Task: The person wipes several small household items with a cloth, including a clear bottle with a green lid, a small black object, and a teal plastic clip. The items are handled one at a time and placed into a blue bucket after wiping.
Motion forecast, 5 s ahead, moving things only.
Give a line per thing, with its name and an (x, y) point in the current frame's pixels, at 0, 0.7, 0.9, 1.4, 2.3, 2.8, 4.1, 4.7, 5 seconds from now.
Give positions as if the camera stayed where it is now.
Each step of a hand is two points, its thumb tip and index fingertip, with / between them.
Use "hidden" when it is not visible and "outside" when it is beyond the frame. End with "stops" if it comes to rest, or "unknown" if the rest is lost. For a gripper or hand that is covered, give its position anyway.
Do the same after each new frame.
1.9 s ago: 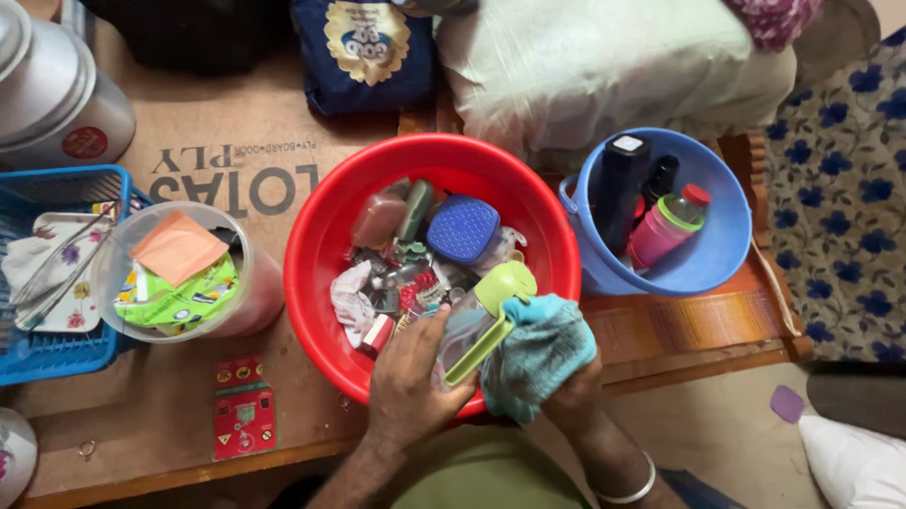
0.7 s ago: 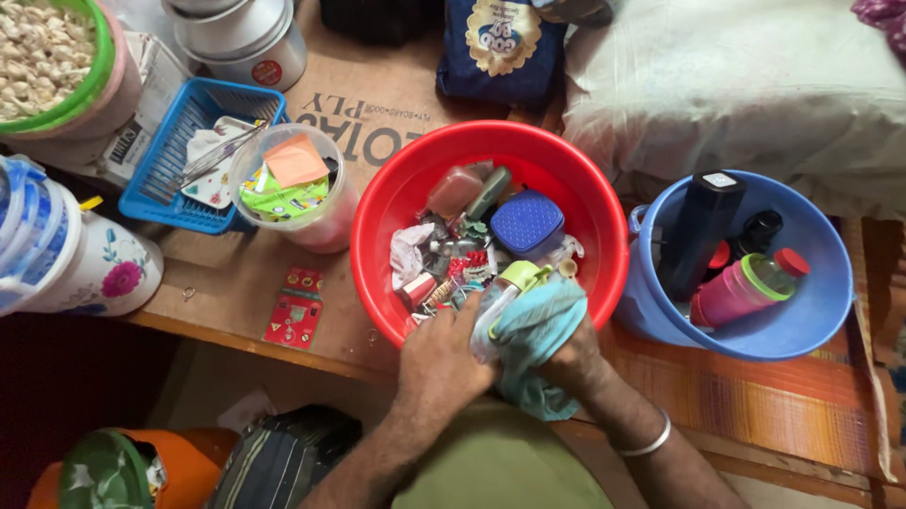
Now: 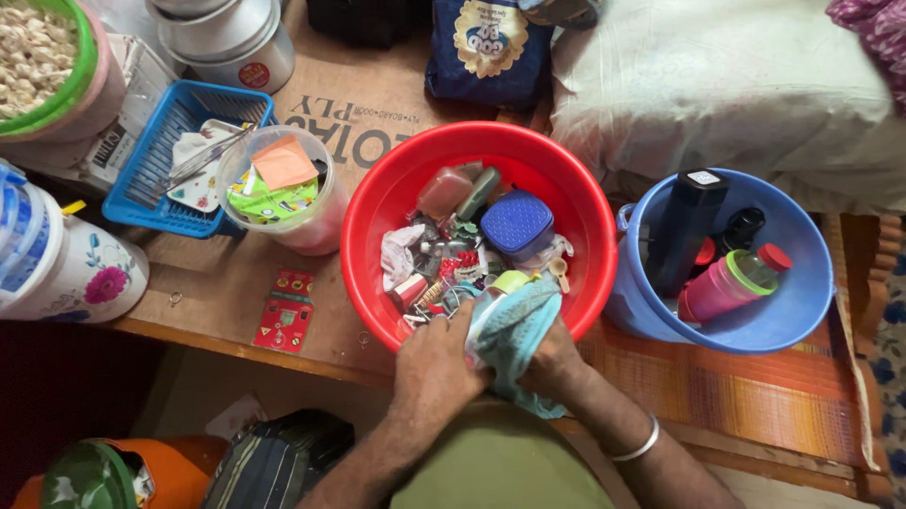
clear bottle with green lid and handle: (491, 308) (486, 301) (495, 288) (475, 339) (461, 352) (474, 312) (444, 249) (448, 225) (459, 239)
teal wiping cloth: (518, 336) (533, 329) (512, 328) (514, 327) (501, 335) (514, 332) (515, 328) (470, 276) (511, 285)
left hand: (486, 369)/(465, 297) (483, 356)/(468, 284) (474, 354)/(471, 284) (485, 376)/(468, 307) (479, 382)/(466, 312) (468, 366)/(451, 294) (437, 282)/(446, 252) (434, 262)/(462, 238) (449, 261)/(468, 243)
right hand: (497, 345)/(485, 323) (510, 330)/(506, 304) (491, 343)/(488, 313) (484, 325)/(487, 298) (473, 353)/(469, 329) (483, 329)/(484, 303) (539, 340)/(530, 285) (452, 309)/(449, 268) (497, 257)/(507, 224)

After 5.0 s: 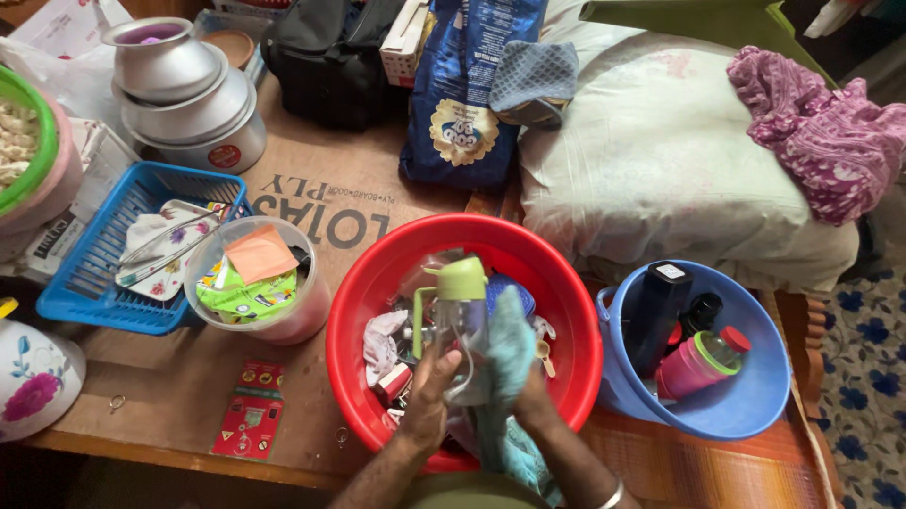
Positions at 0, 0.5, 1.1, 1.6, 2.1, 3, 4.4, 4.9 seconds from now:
clear bottle with green lid and handle: (459, 331) (456, 345) (477, 352) (483, 342) (501, 376) (518, 378) (521, 372) (525, 358)
teal wiping cloth: (510, 375) (574, 386) (501, 402) (500, 408) (530, 409) (555, 414) (550, 411) (542, 418)
left hand: (454, 356)/(464, 332) (453, 372)/(460, 349) (460, 384)/(482, 373) (462, 368)/(486, 374) (478, 379)/(504, 375) (519, 436)/(502, 376) (532, 443)/(513, 388) (527, 428)/(482, 347)
right hand: (496, 348)/(500, 313) (615, 363)/(588, 331) (483, 423)/(481, 381) (481, 435)/(485, 395) (539, 360)/(509, 344) (564, 371)/(531, 351) (543, 388)/(526, 361) (510, 399)/(518, 357)

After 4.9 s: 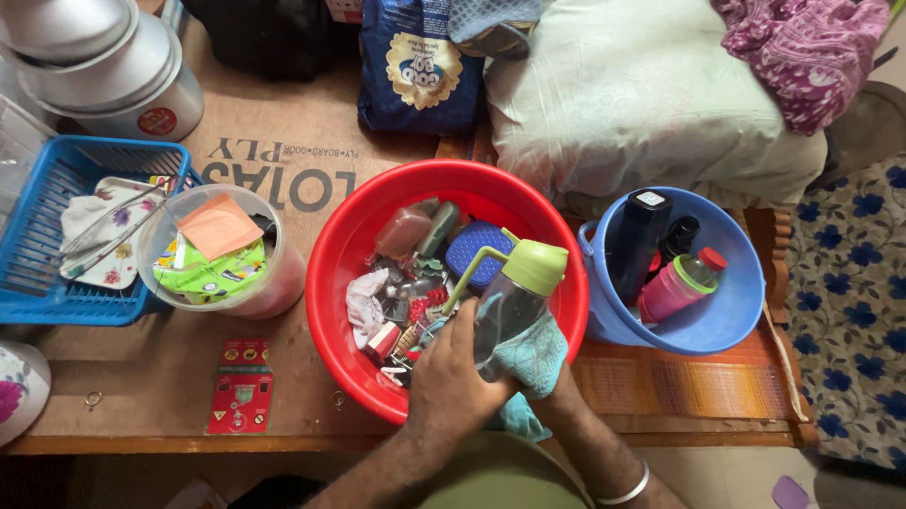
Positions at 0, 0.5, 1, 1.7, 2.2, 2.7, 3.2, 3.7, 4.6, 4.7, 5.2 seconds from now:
clear bottle with green lid and handle: (512, 304) (530, 313) (537, 330) (506, 328) (504, 331) (510, 338) (499, 315) (435, 303) (436, 330) stops
teal wiping cloth: (534, 361) (563, 351) (563, 355) (537, 370) (554, 367) (550, 359) (520, 355) (471, 320) (527, 356) (533, 357) (570, 355)
left hand: (520, 372)/(468, 297) (533, 377)/(488, 302) (538, 411)/(492, 345) (503, 413)/(467, 330) (460, 395)/(487, 337) (507, 416)/(476, 339) (473, 361)/(456, 317) (434, 328)/(467, 321) (411, 291)/(448, 294) (412, 290)/(450, 290) (431, 311)/(429, 291)
right hand: (501, 346)/(505, 304) (570, 319)/(533, 299) (569, 316)/(521, 302) (504, 350)/(514, 309) (549, 325)/(524, 302) (545, 334)/(521, 304) (478, 357)/(502, 308) (457, 367)/(466, 347) (592, 339)/(536, 307) (600, 331)/(535, 301) (642, 313)/(592, 291)

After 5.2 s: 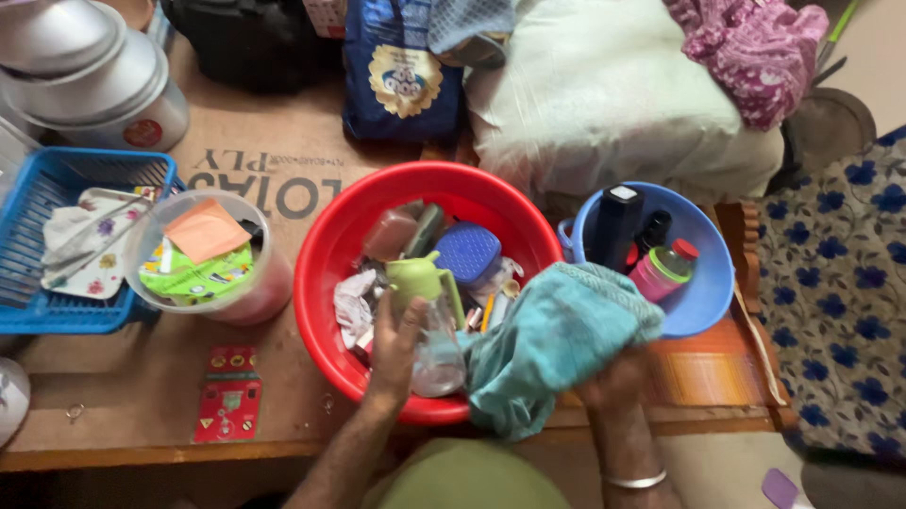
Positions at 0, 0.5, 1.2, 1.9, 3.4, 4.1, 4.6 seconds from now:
clear bottle with green lid and handle: (428, 324) (409, 374) (404, 392) (391, 303) (432, 329) (457, 348) (441, 329)
teal wiping cloth: (555, 339) (534, 364) (540, 365) (444, 363) (513, 352) (532, 369) (501, 361)
left hand: (418, 301)/(416, 284) (392, 354)/(384, 328) (387, 371)/(382, 352) (386, 311)/(391, 288) (459, 349)/(411, 300) (481, 388)/(453, 318) (468, 368)/(435, 307)
right hand: (622, 295)/(574, 277) (591, 317)/(556, 312) (588, 308)/(529, 306) (417, 392)/(413, 373) (490, 325)/(485, 303) (486, 358)/(478, 335) (456, 356)/(449, 330)

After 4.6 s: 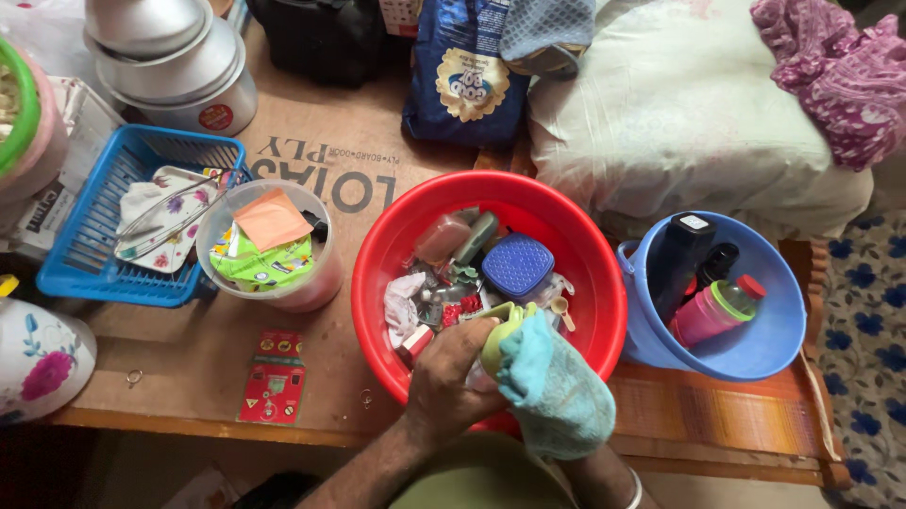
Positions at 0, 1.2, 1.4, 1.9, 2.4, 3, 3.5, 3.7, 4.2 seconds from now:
clear bottle with green lid and handle: (495, 346) (482, 349) (485, 352) (476, 369) (532, 368) (525, 392) (511, 384) (507, 373) (492, 352)
teal wiping cloth: (555, 386) (570, 390) (562, 389) (534, 398) (538, 420) (565, 411) (555, 407) (551, 389) (542, 369)
left hand: (518, 388)/(493, 324) (490, 365)/(471, 320) (487, 387)/(487, 321) (462, 394)/(487, 339) (514, 403)/(530, 338) (520, 421)/(520, 356) (521, 404)/(512, 348) (498, 400)/(505, 344) (481, 377)/(485, 320)
right hand: (505, 374)/(500, 347) (517, 369)/(512, 352) (500, 354)/(502, 328) (552, 411)/(533, 369) (531, 363)/(556, 299) (551, 372)/(540, 343) (536, 448)/(535, 395) (526, 405)/(528, 378) (527, 364)/(531, 323)

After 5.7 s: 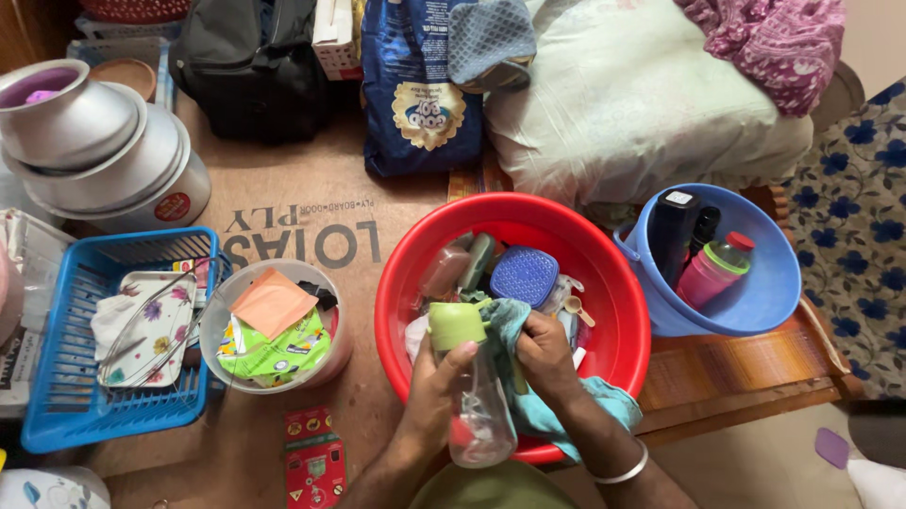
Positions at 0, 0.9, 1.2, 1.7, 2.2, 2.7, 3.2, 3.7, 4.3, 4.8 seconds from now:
clear bottle with green lid and handle: (470, 382) (477, 383) (484, 394) (519, 415) (527, 419) (527, 424) (519, 423) (538, 429) (518, 414) (517, 398)
teal wiping cloth: (545, 382) (538, 377) (546, 393) (603, 430) (610, 450) (615, 449) (635, 466) (634, 463) (616, 431) (624, 423)
left hand: (469, 344)/(468, 320) (454, 352)/(476, 321) (454, 357)/(483, 325) (530, 446)/(515, 350) (523, 425)/(506, 348) (525, 432)/(507, 362) (504, 423)/(497, 357) (537, 411)/(537, 359) (517, 415)/(491, 349) (523, 407)/(488, 342)
right hand: (507, 324)/(489, 321) (529, 337)/(510, 327) (524, 400)/(514, 369) (581, 442)/(564, 397) (584, 449)/(557, 416) (584, 421)/(567, 411) (608, 468)/(594, 438) (595, 458)/(599, 451) (597, 404)/(569, 393) (600, 424)/(589, 403)

